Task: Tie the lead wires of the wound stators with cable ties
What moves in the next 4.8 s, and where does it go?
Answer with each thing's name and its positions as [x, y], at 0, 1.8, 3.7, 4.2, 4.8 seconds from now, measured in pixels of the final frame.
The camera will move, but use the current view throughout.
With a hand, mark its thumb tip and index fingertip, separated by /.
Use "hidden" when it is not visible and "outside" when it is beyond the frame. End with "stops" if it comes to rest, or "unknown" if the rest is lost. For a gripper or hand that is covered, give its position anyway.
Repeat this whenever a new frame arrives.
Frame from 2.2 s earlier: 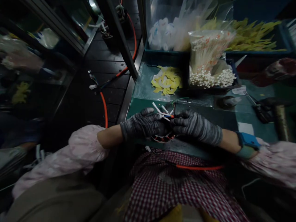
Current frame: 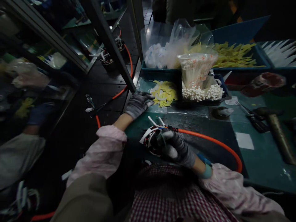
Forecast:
wound stator with orange cable: [156, 141] [156, 141] [176, 146] [185, 144] [165, 132]
curved green circuit board: hidden [148, 145] [171, 158] [164, 147] [158, 135]
right hand: [162, 146]/[156, 140] [157, 149]/[151, 145] [182, 151]/[181, 134] [186, 158]/[181, 145] [174, 138]/[169, 138]

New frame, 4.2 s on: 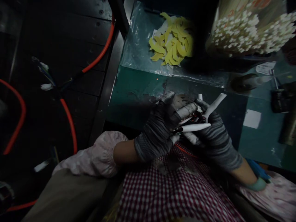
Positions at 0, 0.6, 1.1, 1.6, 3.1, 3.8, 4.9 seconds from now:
wound stator with orange cable: [187, 117] [166, 101] [169, 100] [170, 100] [171, 105] [169, 105] [169, 104]
curved green circuit board: [162, 119] [155, 104] [155, 103] [156, 102] [175, 113] hidden hidden
white cable tie: hidden hidden hidden [267, 50] [179, 129] [174, 117] [171, 115]
left hand: [180, 130]/[193, 109] [170, 111]/[168, 82] [168, 118]/[172, 112] [162, 119]/[172, 116] [172, 120]/[171, 115] [171, 120]/[175, 113] [176, 121]/[176, 114]
right hand: [183, 131]/[182, 119] [176, 110]/[169, 109] [251, 72]/[256, 62] [241, 59]/[267, 47] [192, 150]/[180, 140] [181, 111]/[172, 110] [165, 113]/[164, 114]

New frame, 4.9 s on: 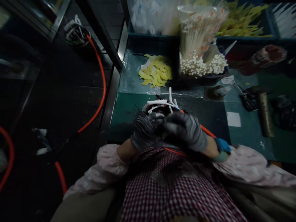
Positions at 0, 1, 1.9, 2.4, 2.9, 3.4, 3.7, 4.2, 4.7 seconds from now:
curved green circuit board: hidden [166, 129] [173, 119] [173, 117] [173, 117] [173, 111] [173, 112] [173, 114] [171, 117]
white cable tie: [165, 126] [182, 123] [182, 112] [183, 106] [184, 106] stops
white cable tie: hidden [194, 71] [186, 110] [181, 133] [169, 140] [168, 137] [170, 134] [165, 127] [164, 129]
left hand: [170, 131]/[169, 125] [155, 131]/[154, 129] [161, 128]/[160, 127] [163, 131]/[161, 126] [165, 133]/[161, 127] [165, 133]/[163, 129] [165, 133]/[163, 129] [164, 133]/[163, 129] [163, 131]/[163, 129]
right hand: [159, 125]/[159, 127] [187, 76]/[191, 65] unknown

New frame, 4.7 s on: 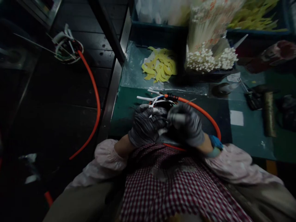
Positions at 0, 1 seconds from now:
curved green circuit board: [174, 113] [170, 118]
white cable tie: [190, 101] [183, 105]
glue bottle with long nozzle: [226, 88] [266, 103]
left hand: [165, 127]/[166, 125] [157, 103]/[160, 94]
right hand: [164, 120]/[161, 122] [252, 105]/[248, 105]

